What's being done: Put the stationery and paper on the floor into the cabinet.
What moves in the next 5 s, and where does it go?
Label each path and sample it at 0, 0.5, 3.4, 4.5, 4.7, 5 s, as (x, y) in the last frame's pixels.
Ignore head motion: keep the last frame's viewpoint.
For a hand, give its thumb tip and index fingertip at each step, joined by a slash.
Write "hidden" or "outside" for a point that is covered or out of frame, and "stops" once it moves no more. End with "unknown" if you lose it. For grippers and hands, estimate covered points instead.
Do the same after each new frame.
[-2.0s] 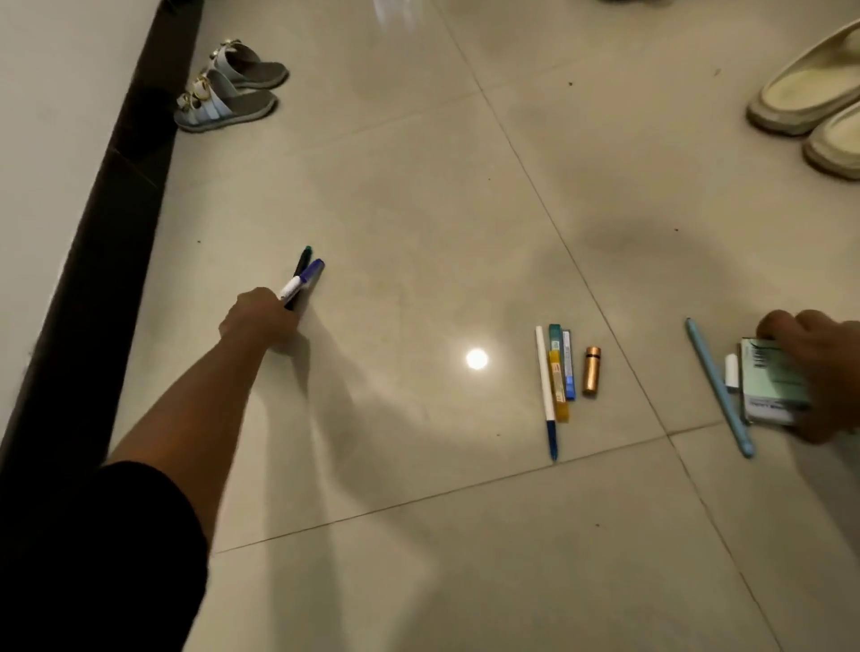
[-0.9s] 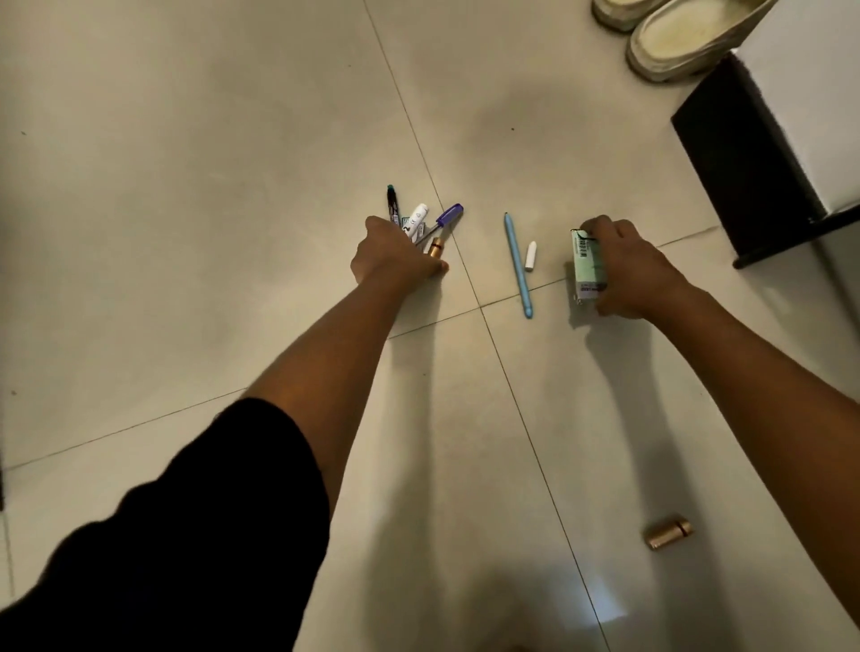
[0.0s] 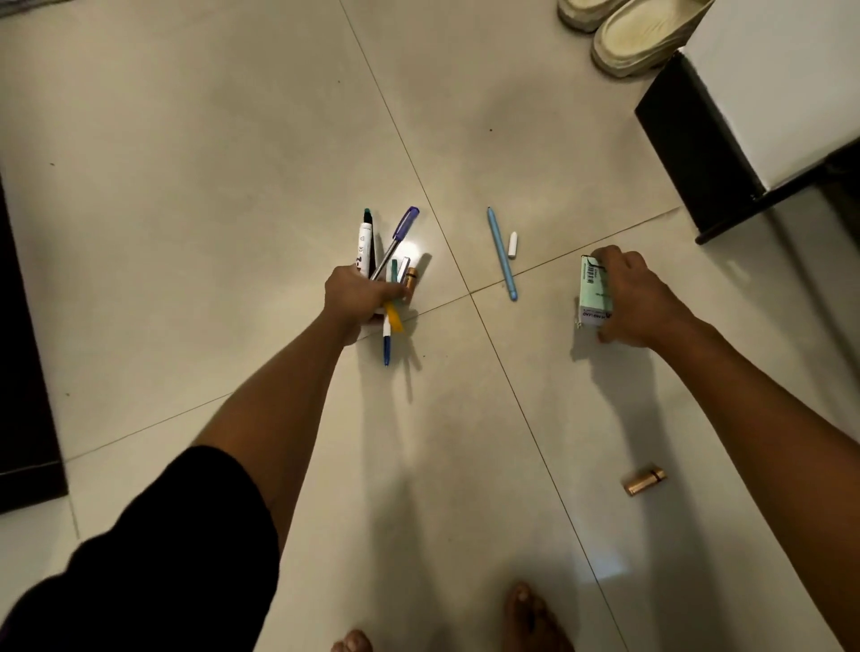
small green box: (593, 290) (648, 389) hidden hidden hidden hidden
clear pen with purple cap: (387, 255) (423, 341) outside outside outside hidden
white marker: (364, 253) (372, 341) outside outside outside hidden
black marker with teal end: (370, 229) (396, 300) outside outside outside hidden
white pen with blue cap: (387, 323) (409, 472) outside outside outside outside
teal lead case: (394, 274) (431, 381) outside outside outside outside
yellow lead case: (392, 317) (419, 447) outside outside outside outside
left hand: (407, 294)/(386, 288) (463, 417)/(417, 410) outside outside outside unknown
right hand: (598, 341)/(594, 264) (649, 458)/(652, 341) unknown

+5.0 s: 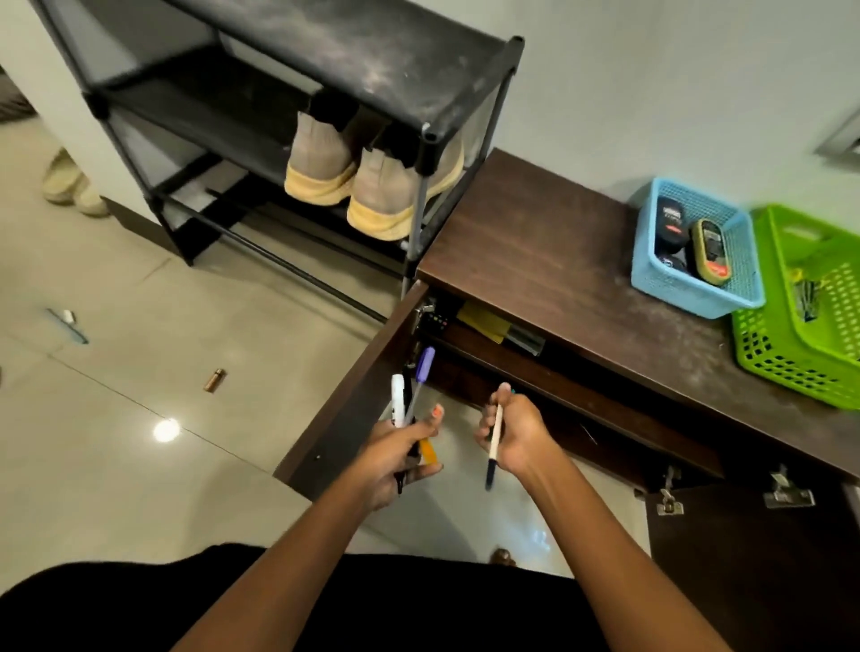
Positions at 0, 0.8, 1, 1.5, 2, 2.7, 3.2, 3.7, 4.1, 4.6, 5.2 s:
clear pen with purple cap: (415, 394) (411, 393) (405, 380) (433, 391) (432, 409) (414, 438) (419, 415) (438, 392) (448, 400) (525, 378) (558, 370)
white marker: (398, 403) (393, 400) (387, 390) (417, 399) (421, 413) (428, 399) (410, 382) (389, 367) (393, 365) (430, 399) (529, 381)
black marker with teal end: hidden hidden hidden (435, 406) (526, 391) (506, 402) (515, 378) (483, 360) (464, 396) (527, 412) (545, 407)
white pen with blue cap: (496, 436) (488, 337) (491, 347) (478, 436) (539, 390) (514, 393) (524, 377) (505, 379) (484, 400) (528, 406) (538, 427)
teal lead case: (496, 410) (502, 344) (506, 353) (474, 366) (572, 357) (493, 352) (531, 335) (490, 372) (470, 399) (514, 350) (545, 354)
yellow lead case: (426, 450) (398, 451) (393, 439) (390, 461) (399, 469) (386, 497) (388, 481) (382, 457) (390, 456) (383, 472) (414, 421)
left hand: (445, 407)/(432, 422) (437, 406)/(433, 439) (428, 397)/(427, 429) (448, 418)/(435, 451) (454, 437)/(437, 461) (446, 401)/(442, 435) (434, 408)/(458, 421) (423, 378)/(446, 391) (416, 361)/(444, 395) (470, 387)/(450, 431) (429, 389)/(443, 374)
right hand: (496, 389)/(489, 398) (484, 338)/(473, 346) (486, 347)/(477, 359) (442, 376)/(438, 381) (549, 347)/(539, 357) (456, 372)/(453, 375) (505, 339)/(487, 342) (476, 381)/(484, 381) (450, 411)/(469, 408) (479, 347)/(471, 378) (517, 362)/(532, 370)

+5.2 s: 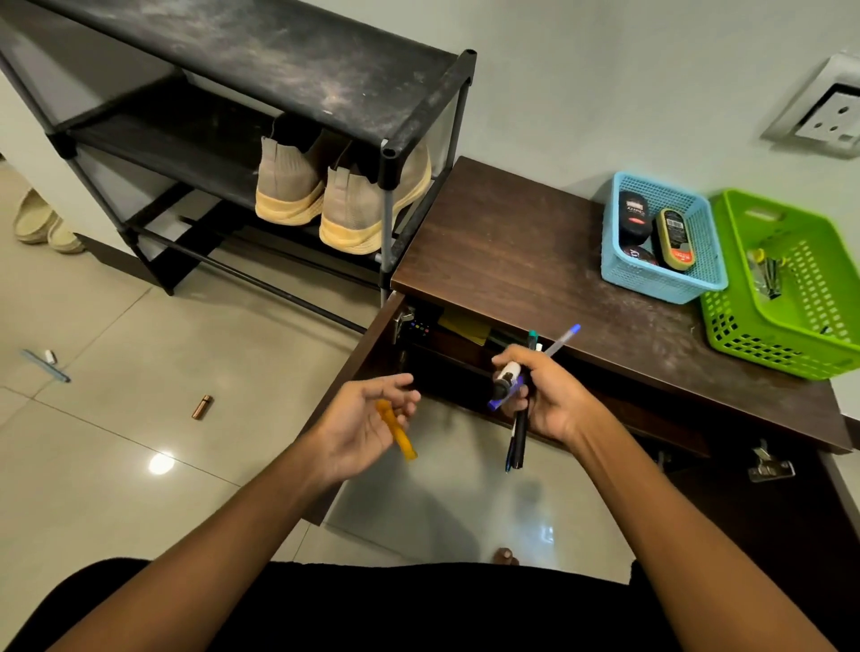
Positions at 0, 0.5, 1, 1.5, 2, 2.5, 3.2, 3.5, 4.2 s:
clear pen with purple cap: (533, 366) (531, 381) (548, 374) (495, 398) (467, 374) (428, 371) (434, 372) (426, 367) (526, 341)
white marker: (507, 379) (504, 407) (510, 365) (461, 380) (455, 375) (420, 367) (433, 390) (428, 388) hidden
black marker with teal end: (524, 403) (513, 417) (508, 387) (461, 414) (422, 379) (390, 357) (401, 374) (399, 368) (508, 341)
white pen with blue cap: (519, 423) hidden hidden hidden (444, 390) (411, 377) (415, 397) (403, 387) (505, 380)
teal lead case: (519, 351) (543, 352) (571, 360) (522, 380) (503, 390) (487, 398) (491, 384) (496, 361) (534, 385)
yellow lead case: (396, 429) (385, 449) (428, 401) hidden hidden hidden hidden hidden hidden
left hand: (408, 396)/(423, 380) (397, 392)/(413, 384) (462, 419)/(465, 368) (515, 416)/(504, 335) (473, 347)/(468, 361) (390, 314)/(412, 341) (450, 358)/(459, 377) (434, 348)/(443, 368) (533, 331)/(540, 371)
right hand: (493, 362)/(508, 369) (502, 344)/(504, 359) (532, 327)/(527, 339) (484, 346)/(445, 356) (494, 333)/(430, 348) (495, 373)/(473, 379) (481, 370)/(462, 377) (484, 360)/(462, 352) (505, 401)/(509, 409)

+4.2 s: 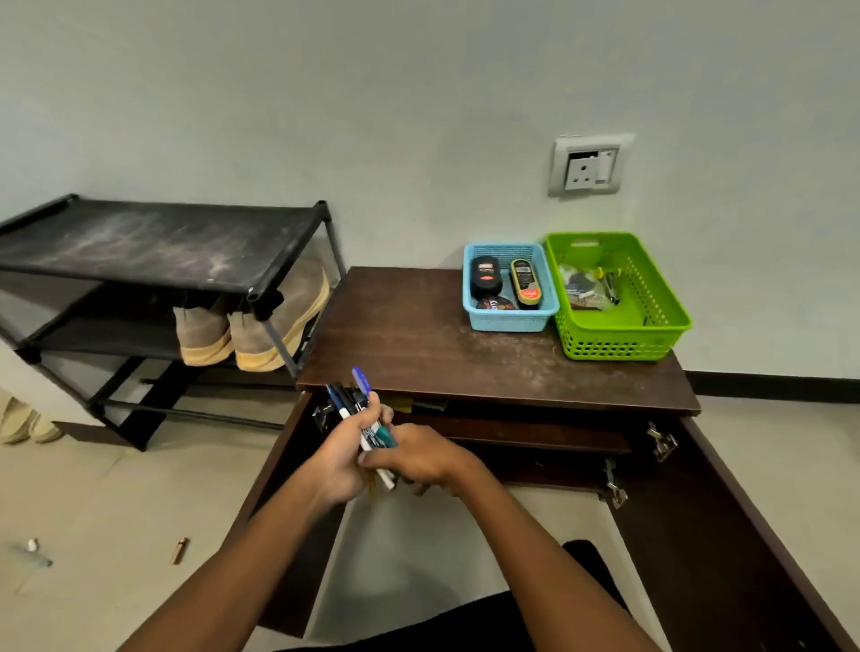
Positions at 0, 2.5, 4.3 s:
teal lead case: (384, 436) (438, 415) hidden
left hand: (380, 393)/(387, 423) (390, 449)/(398, 434) (392, 475)/(402, 481)
right hand: (359, 455)/(371, 461) (429, 420)/(432, 429) (479, 421)/(487, 419)

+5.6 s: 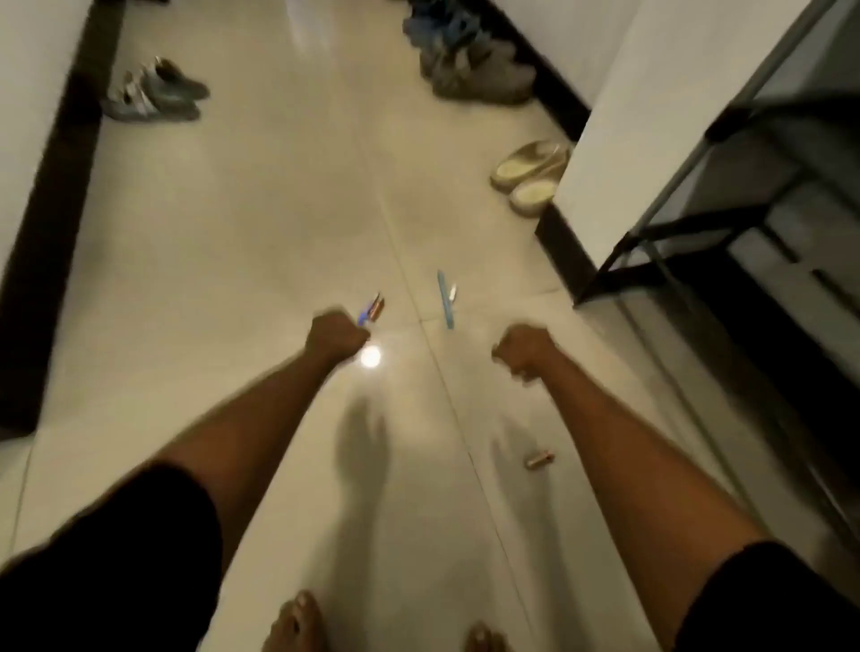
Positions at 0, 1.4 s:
blue lead case: (367, 312) (410, 390)
light blue pen: (445, 300) (547, 432)
left hand: (367, 328)/(352, 336) (415, 386)/(404, 403)
right hand: (489, 351)/(501, 358) (525, 446)/(553, 442)

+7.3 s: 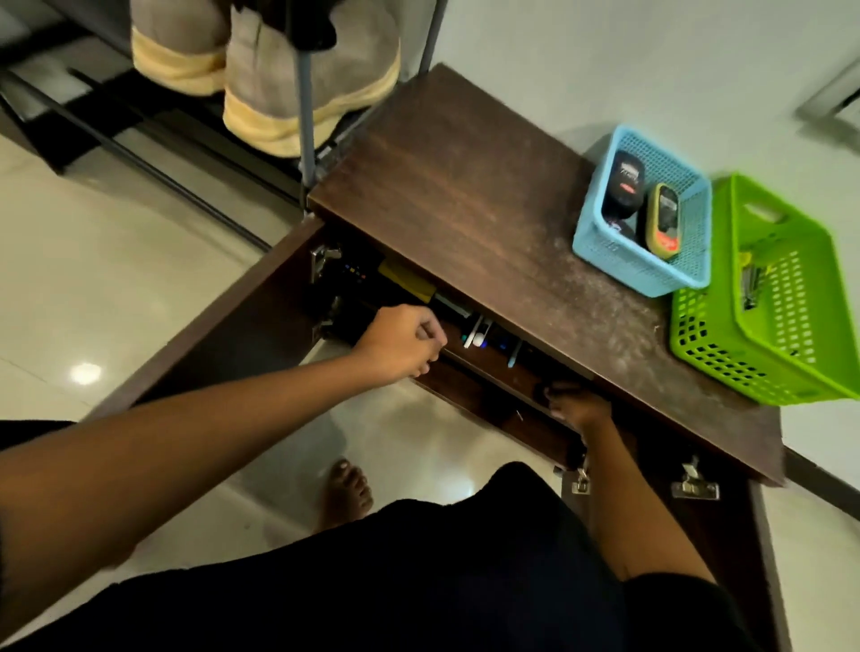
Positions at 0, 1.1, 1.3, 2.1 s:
brown cabinet door: (215, 336) (309, 400) (355, 385) (404, 329)
brown cabinet door: (685, 544) (666, 617) (664, 611) (573, 484)
left hand: (438, 339)/(443, 341) (308, 457)/(302, 442) (405, 444)/(386, 436) (480, 393)/(470, 325)
right hand: (552, 407)/(544, 401) outside outside (607, 475)/(600, 499)

